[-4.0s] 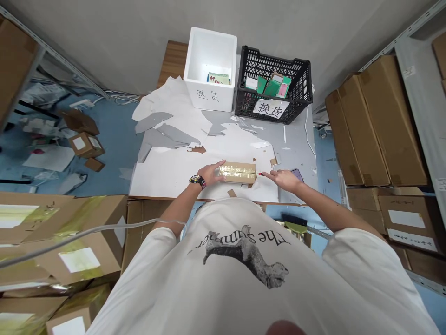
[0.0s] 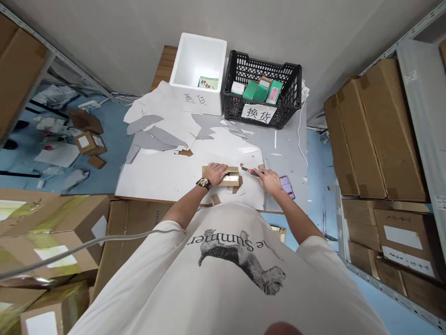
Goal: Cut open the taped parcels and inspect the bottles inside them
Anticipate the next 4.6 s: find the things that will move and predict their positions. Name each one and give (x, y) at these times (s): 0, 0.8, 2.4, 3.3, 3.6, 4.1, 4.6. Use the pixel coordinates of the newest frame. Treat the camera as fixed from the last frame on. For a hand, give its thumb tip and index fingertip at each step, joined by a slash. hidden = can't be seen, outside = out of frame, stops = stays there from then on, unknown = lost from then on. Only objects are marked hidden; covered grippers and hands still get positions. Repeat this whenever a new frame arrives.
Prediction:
red and black utility knife: (252, 172) (249, 176) (250, 178) (209, 170) (195, 167) (185, 179) (185, 183)
left hand: (226, 170)/(228, 166) (231, 184)/(231, 175) (230, 187)/(232, 179) (229, 178)/(229, 167) (202, 174)/(202, 170) (186, 181)/(192, 179) (187, 187)/(194, 186)
right hand: (257, 177)/(252, 169) (254, 179)/(249, 178) (250, 177)/(252, 180) unknown

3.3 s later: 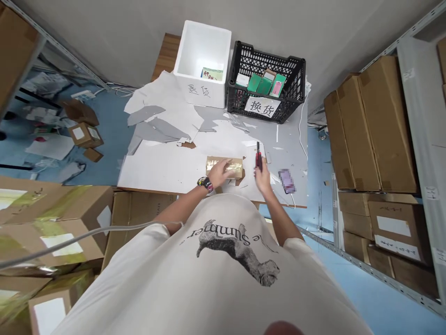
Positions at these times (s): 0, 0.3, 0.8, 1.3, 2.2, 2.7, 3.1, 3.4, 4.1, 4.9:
red and black utility knife: (215, 162) (202, 158) (193, 171) (194, 175) (191, 178) (190, 166) (186, 161) (182, 168) stops
left hand: (234, 171)/(234, 160) (208, 166)/(207, 162) (191, 173)/(197, 172) (193, 178)/(199, 178) (189, 184)/(193, 175) (187, 173)/(191, 164) (185, 169)/(184, 161) (199, 168)/(199, 161) (212, 154)/(210, 155) (210, 177)/(215, 167)

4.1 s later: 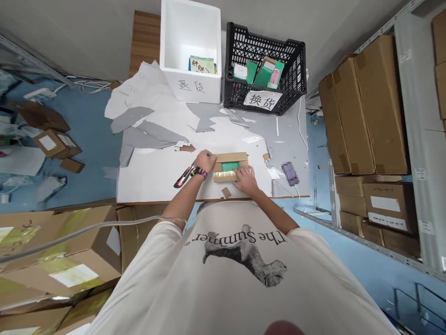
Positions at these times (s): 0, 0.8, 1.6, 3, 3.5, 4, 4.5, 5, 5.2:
small brown cardboard parcel: (231, 168) (232, 170) (233, 171) (229, 149) (233, 152) stops
green product box with white top: (230, 167) (230, 167) (233, 171) (257, 157) (237, 178) (236, 176) (237, 180) stops
left hand: (215, 156)/(212, 157) (217, 181)/(220, 170) (228, 183)/(221, 159) (222, 164)/(221, 142) (224, 180)/(227, 165) (236, 183)/(233, 170) (239, 185)/(236, 172) stops
right hand: (234, 180)/(232, 171) (243, 175)/(240, 169) (228, 176)/(223, 166) (260, 157)/(266, 150) (232, 185)/(240, 170) (242, 183)/(240, 168) (239, 184)/(239, 174) stops

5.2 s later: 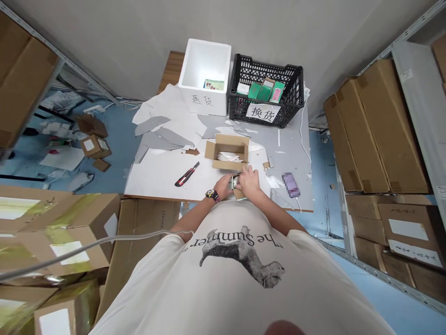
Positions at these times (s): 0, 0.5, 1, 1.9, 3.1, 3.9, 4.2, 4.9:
green product box with white top: (236, 183) (232, 184) (233, 185) (235, 181) (255, 198) stops
light green bottle: hidden hidden (233, 181) (242, 167) (249, 159) (253, 147) (250, 151) (243, 155)
left hand: (236, 190)/(236, 177) (235, 190)/(235, 177) (236, 190)/(236, 178) (233, 187)/(231, 175) (240, 162)/(251, 164) (239, 155)/(253, 157) (239, 162)/(242, 154) (233, 170)/(228, 157)
right hand: (237, 185)/(237, 180) (232, 185)/(234, 180) (234, 185)/(238, 181) (250, 169)/(244, 155) (257, 147)/(254, 129) (265, 141)/(257, 137) (258, 144)/(251, 135) (256, 146)/(250, 144)

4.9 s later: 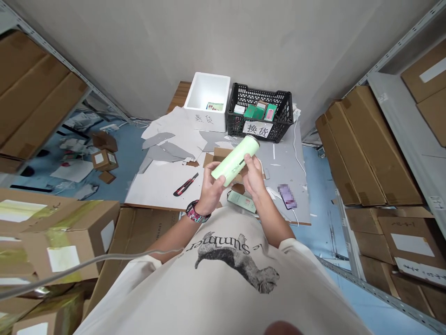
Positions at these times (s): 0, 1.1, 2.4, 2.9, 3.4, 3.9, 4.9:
green product box with white top: (242, 201) (248, 204) (236, 196) (231, 195) (232, 199) (240, 196) (241, 195)
light green bottle: (235, 161) (268, 183) (242, 195) (242, 184) (235, 187) (257, 184) (246, 186)
left hand: (224, 174)/(221, 164) (254, 201)/(257, 186) (229, 204)/(232, 193) (228, 198)/(229, 191) (232, 199)/(230, 191) (237, 199)/(243, 190) (236, 197)/(233, 190)
right hand: (245, 153)/(242, 152) (278, 180)/(282, 173) (243, 199)/(246, 186) (247, 186)/(253, 176) (241, 187)/(243, 176) (267, 183)/(272, 175) (249, 190)/(253, 179)

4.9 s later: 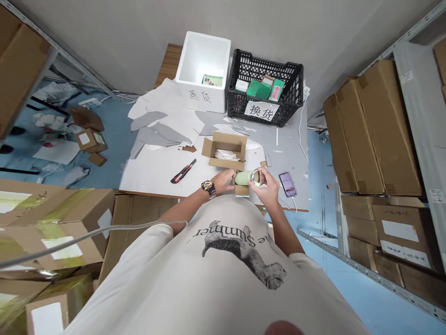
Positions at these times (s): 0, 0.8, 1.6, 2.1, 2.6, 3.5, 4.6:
green product box with white top: (241, 184) (241, 183) (239, 182) (240, 184) (239, 183) (239, 182) (258, 161)
left hand: (236, 186)/(234, 180) (238, 187)/(233, 179) (237, 187)/(234, 178) (239, 188)/(235, 179) (237, 187)/(236, 178) (238, 186)/(237, 179) (252, 170)/(261, 152)
right hand: (251, 182)/(256, 171) (245, 186)/(236, 178) (247, 182)/(240, 181) (248, 185)/(242, 186) (245, 181)/(243, 184) (241, 192)/(240, 178) (259, 170)/(259, 150)

